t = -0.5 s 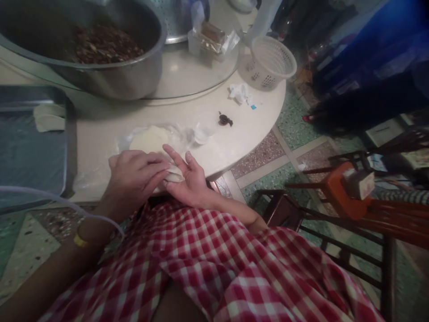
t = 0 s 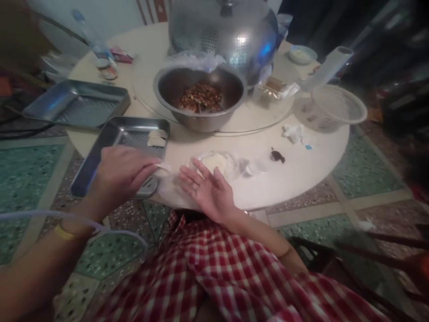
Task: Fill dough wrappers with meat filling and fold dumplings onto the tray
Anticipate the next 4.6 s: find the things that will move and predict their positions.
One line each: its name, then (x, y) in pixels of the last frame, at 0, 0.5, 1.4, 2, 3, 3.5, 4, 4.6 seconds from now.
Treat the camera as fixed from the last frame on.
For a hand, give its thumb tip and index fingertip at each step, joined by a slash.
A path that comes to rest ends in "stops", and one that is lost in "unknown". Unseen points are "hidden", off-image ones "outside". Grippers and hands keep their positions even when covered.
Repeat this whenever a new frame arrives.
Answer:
folded dumpling: (162, 169) (155, 151) (155, 152) (155, 154) stops
left hand: (157, 166)/(159, 165) (156, 148)/(155, 153) (149, 152)/(142, 156) (148, 153)/(141, 160) (158, 158)/(153, 153) (158, 156)/(151, 151) (158, 157)/(159, 153) (152, 159)/(151, 154)
right hand: (210, 165)/(193, 161) (241, 163)/(222, 159) (259, 162)/(241, 156) (259, 163)/(240, 156) (259, 166)/(240, 158) stops

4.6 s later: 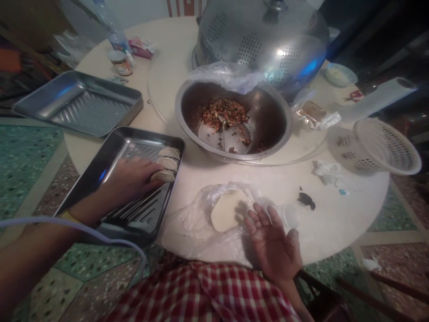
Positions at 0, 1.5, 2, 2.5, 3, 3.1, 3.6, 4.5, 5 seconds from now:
left hand: (159, 179)/(158, 172) (160, 178)/(153, 172) (162, 162)/(161, 159) (168, 159)/(161, 161) (162, 169)/(158, 171) (161, 172)/(158, 174) (160, 171)/(156, 176) (162, 176)/(156, 172) unknown
right hand: (297, 229)/(272, 209) (297, 228)/(272, 210) (298, 231)/(272, 212) (297, 228)/(272, 210) (296, 227)/(273, 211) (296, 227)/(273, 211) (296, 227)/(273, 211) (297, 226)/(273, 210) (262, 238)/(252, 237)

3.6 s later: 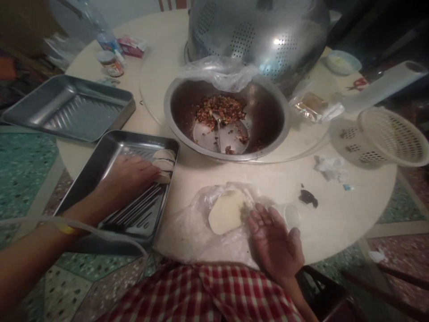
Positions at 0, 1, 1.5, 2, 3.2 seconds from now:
round dough wrapper: (227, 212) (227, 212) (227, 212) (227, 212) (222, 225)
right hand: (297, 227)/(273, 211) (298, 227)/(272, 211) (261, 240)/(252, 239) (241, 242)/(234, 234) (226, 222)/(227, 224)

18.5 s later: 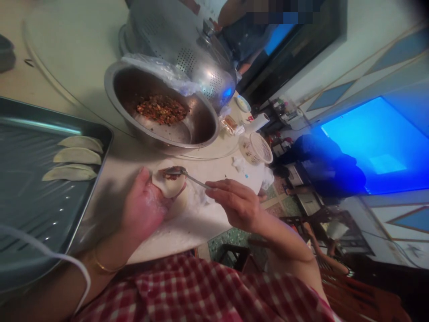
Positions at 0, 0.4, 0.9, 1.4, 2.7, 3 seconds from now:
metal spoon: (194, 180) (195, 179) (198, 173) (196, 174) (188, 101) (183, 98)
right hand: (219, 199)/(204, 196) (220, 197)/(205, 194) (225, 192)/(212, 187) (220, 186)/(210, 182) (198, 90)/(195, 96) (190, 86)/(189, 96)

